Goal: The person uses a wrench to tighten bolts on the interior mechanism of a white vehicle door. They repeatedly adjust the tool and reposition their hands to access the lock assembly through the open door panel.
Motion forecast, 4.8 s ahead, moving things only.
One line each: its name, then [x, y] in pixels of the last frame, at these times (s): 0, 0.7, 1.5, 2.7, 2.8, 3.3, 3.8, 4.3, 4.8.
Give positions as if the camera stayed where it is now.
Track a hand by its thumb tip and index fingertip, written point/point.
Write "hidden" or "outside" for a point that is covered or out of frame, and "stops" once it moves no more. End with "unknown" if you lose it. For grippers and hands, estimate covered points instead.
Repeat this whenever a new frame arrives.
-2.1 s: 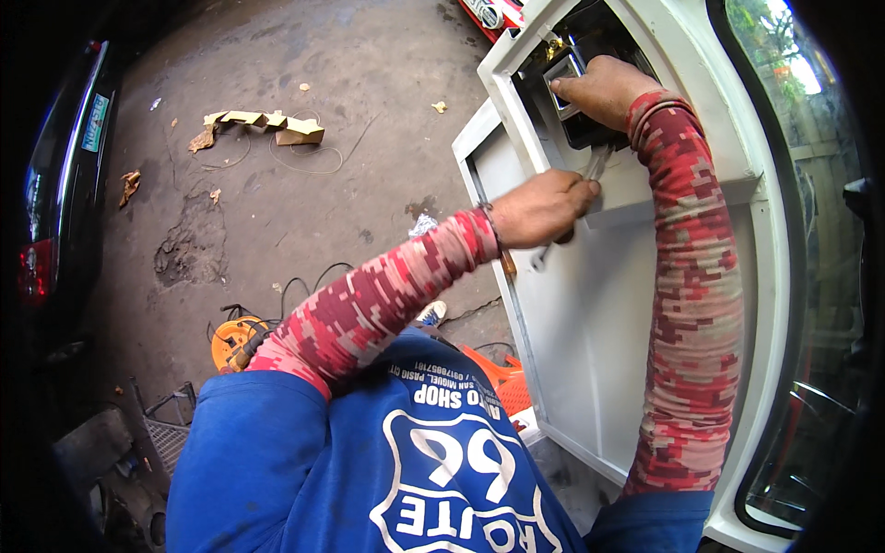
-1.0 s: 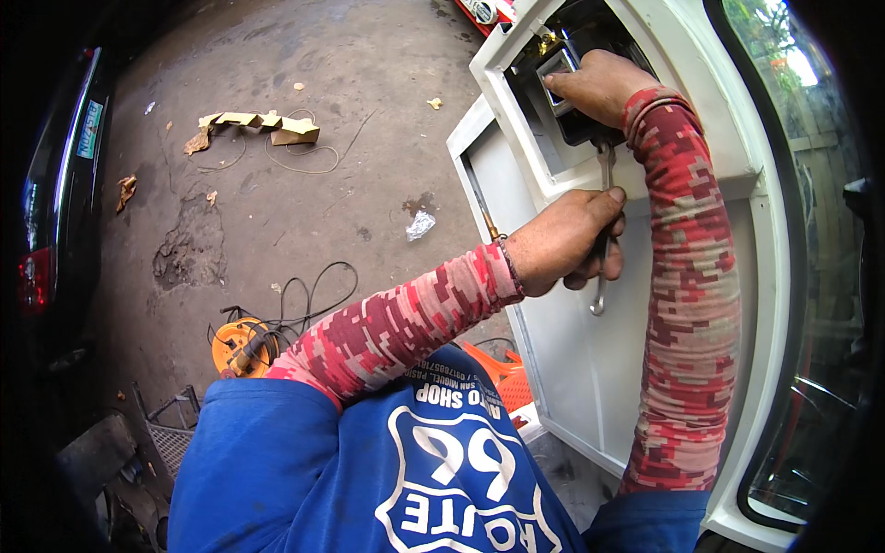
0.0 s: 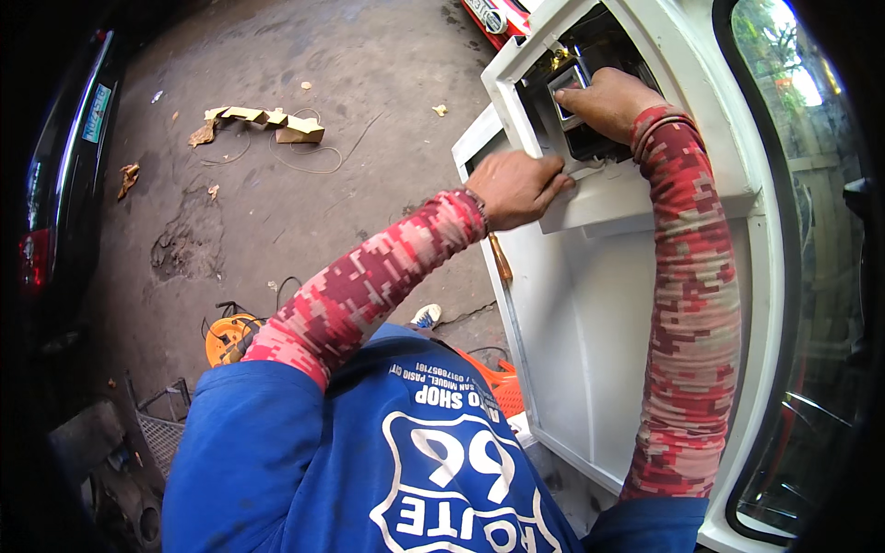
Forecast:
silver combination wrench: [549, 180] [601, 233] [637, 228] [544, 167] [547, 172] [565, 201] [584, 235] [620, 231] [656, 227]
left hand: [567, 181]/[544, 183] [616, 196]/[611, 234] [638, 187]/[653, 215] [562, 172]/[550, 164] [536, 169]/[534, 157] [462, 160]/[474, 139] [601, 210]/[591, 240] [631, 205]/[627, 237] [645, 186]/[662, 211]
right hand: [558, 91]/[591, 104] [559, 92]/[593, 107] [559, 99]/[597, 109] [553, 108]/[582, 115] [554, 106]/[577, 118] [581, 94]/[596, 105] [573, 108]/[592, 120] [589, 100]/[616, 115] [597, 107]/[616, 117]

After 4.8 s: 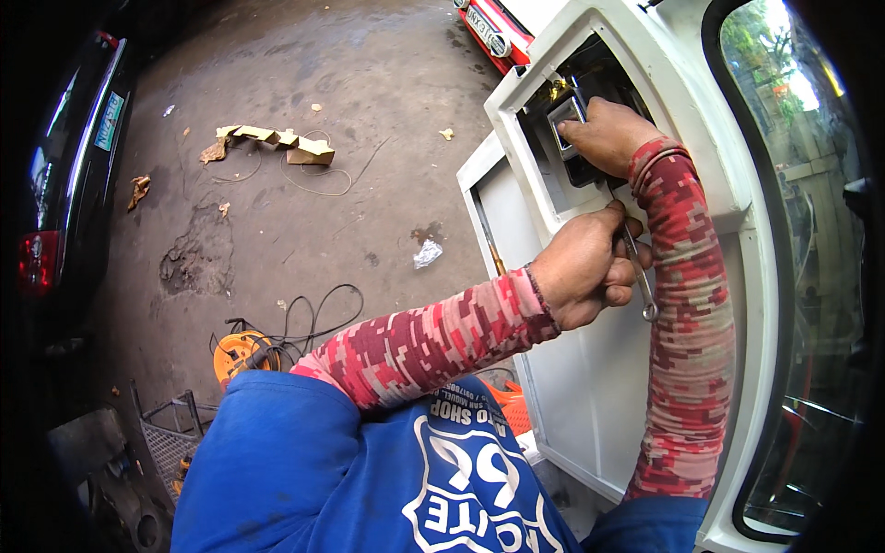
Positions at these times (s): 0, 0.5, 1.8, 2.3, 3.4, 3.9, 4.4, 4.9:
silver combination wrench: [631, 246] hidden [533, 219] [568, 221] [539, 217] [605, 226] [581, 225] [610, 226]
left hand: [617, 204]/[637, 229] [498, 176]/[510, 160] [542, 194]/[542, 223] [575, 194]/[578, 225] [556, 208]/[543, 226] [604, 195]/[616, 219] [589, 198]/[597, 226] [605, 201]/[613, 217]
right hand: [566, 125]/[589, 133] [538, 127]/[561, 135] [500, 87]/[522, 102] [524, 90]/[561, 109] [526, 96]/[566, 114] [531, 99]/[570, 105] [530, 100]/[575, 104] [537, 105]/[570, 111]

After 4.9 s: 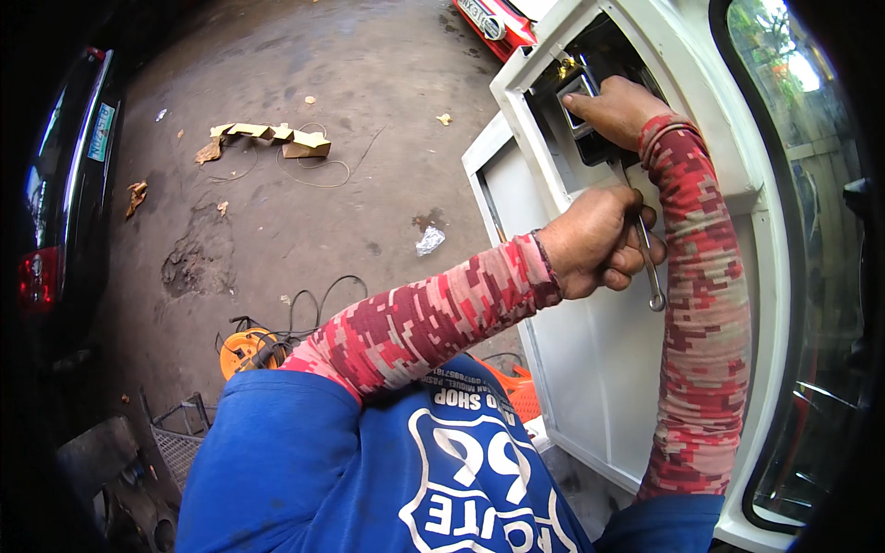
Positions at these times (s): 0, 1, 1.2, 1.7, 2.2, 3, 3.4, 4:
silver combination wrench: [642, 231] [596, 234] [622, 237] [618, 238] [633, 232] [606, 233] [565, 172] [610, 237]
left hand: [637, 205]/[645, 222] [609, 209]/[602, 242] [625, 209]/[627, 238] [622, 213]/[624, 239] [631, 203]/[639, 225] [619, 200]/[614, 233] [569, 177]/[548, 177] [619, 203]/[617, 245]

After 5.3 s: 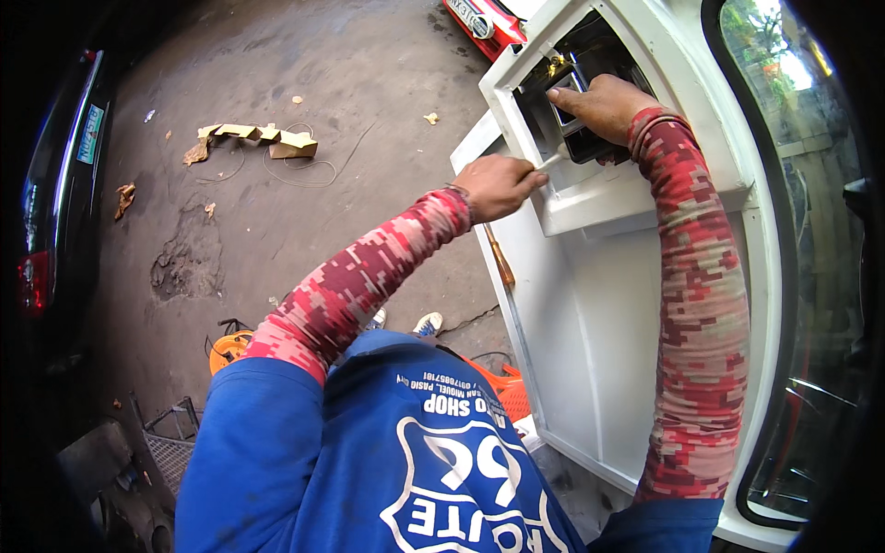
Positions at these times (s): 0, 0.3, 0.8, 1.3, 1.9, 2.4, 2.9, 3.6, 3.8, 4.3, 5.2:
silver combination wrench: [524, 177] [564, 227] [620, 231] [603, 231] [500, 248] [275, 387] [239, 383] [362, 127] [480, 77] [530, 98] [532, 25]
left hand: [550, 182]/[529, 191] [575, 212]/[557, 247] [617, 189]/[626, 229] [619, 196]/[615, 240] [516, 242]/[501, 267] [289, 390]/[292, 393] [247, 381]/[252, 386] [359, 126]/[363, 138] [471, 74]/[472, 90] [524, 94]/[525, 110] [521, 18]/[523, 23]
right hand: [549, 91]/[589, 110] [550, 94]/[581, 110] [550, 92]/[583, 109] [548, 92]/[591, 110] [562, 69]/[589, 72] [576, 55]/[590, 71] unknown

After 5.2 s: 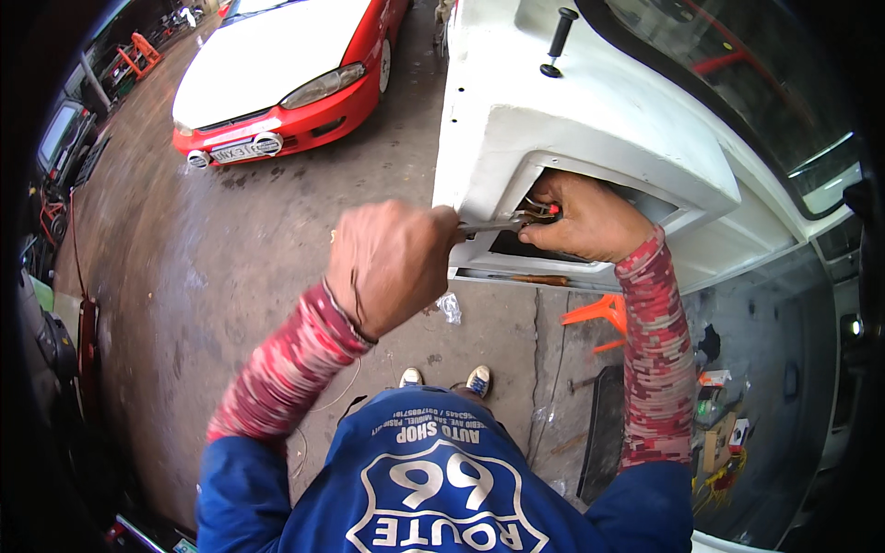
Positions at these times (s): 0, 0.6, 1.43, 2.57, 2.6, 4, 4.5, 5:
silver combination wrench: [462, 229] [479, 259] [469, 220] [519, 272] [517, 272] [458, 251] [507, 262] [525, 267]
left hand: [445, 236]/[450, 235] [469, 268]/[468, 266] [448, 229]/[452, 225] [523, 266]/[534, 284] [522, 269]/[532, 288] [459, 259]/[451, 269] [500, 270]/[511, 286] [520, 262]/[540, 280]
right hand: [526, 236]/[517, 203] [540, 233]/[519, 203] [525, 232]/[516, 201] [525, 242]/[520, 202] [527, 241]/[523, 201] [508, 243]/[511, 207] [525, 239]/[524, 201] [523, 238]/[529, 205]

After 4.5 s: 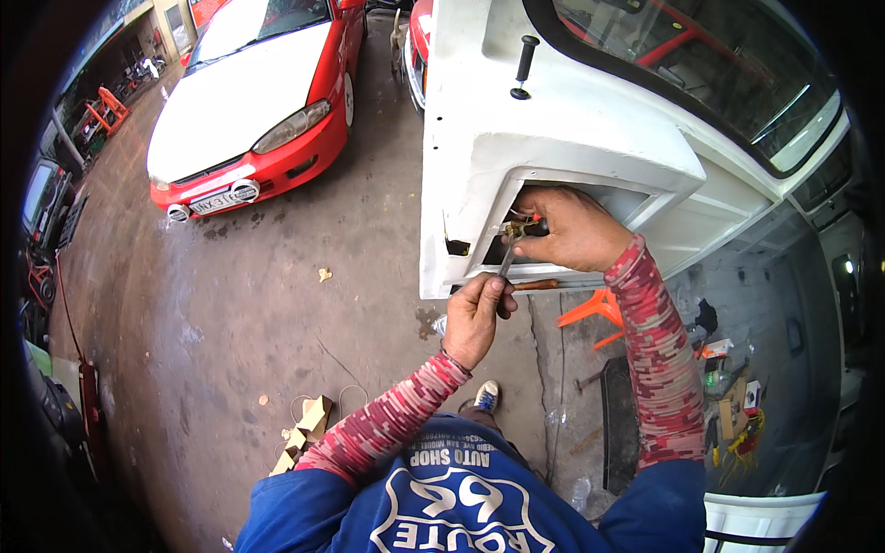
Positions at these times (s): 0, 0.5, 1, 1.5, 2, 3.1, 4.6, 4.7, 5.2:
silver combination wrench: [503, 270] [520, 272] [470, 265] [459, 286] [513, 284] [540, 279] [499, 300] [505, 294] [533, 277]
left hand: [498, 278]/[510, 292] [516, 268]/[536, 282] [466, 276]/[452, 283] [453, 297]/[438, 303] [511, 288]/[524, 305] [544, 280]/[554, 287] [501, 313]/[493, 322] [509, 305]/[509, 318] [538, 279]/[551, 291]
right hand: [518, 245]/[512, 210] [517, 244]/[516, 214] [507, 250]/[511, 215] [525, 268]/[518, 223] [525, 260]/[517, 221] [539, 256]/[536, 237] [537, 229]/[523, 226] [537, 231]/[520, 225] [520, 230]/[516, 220]

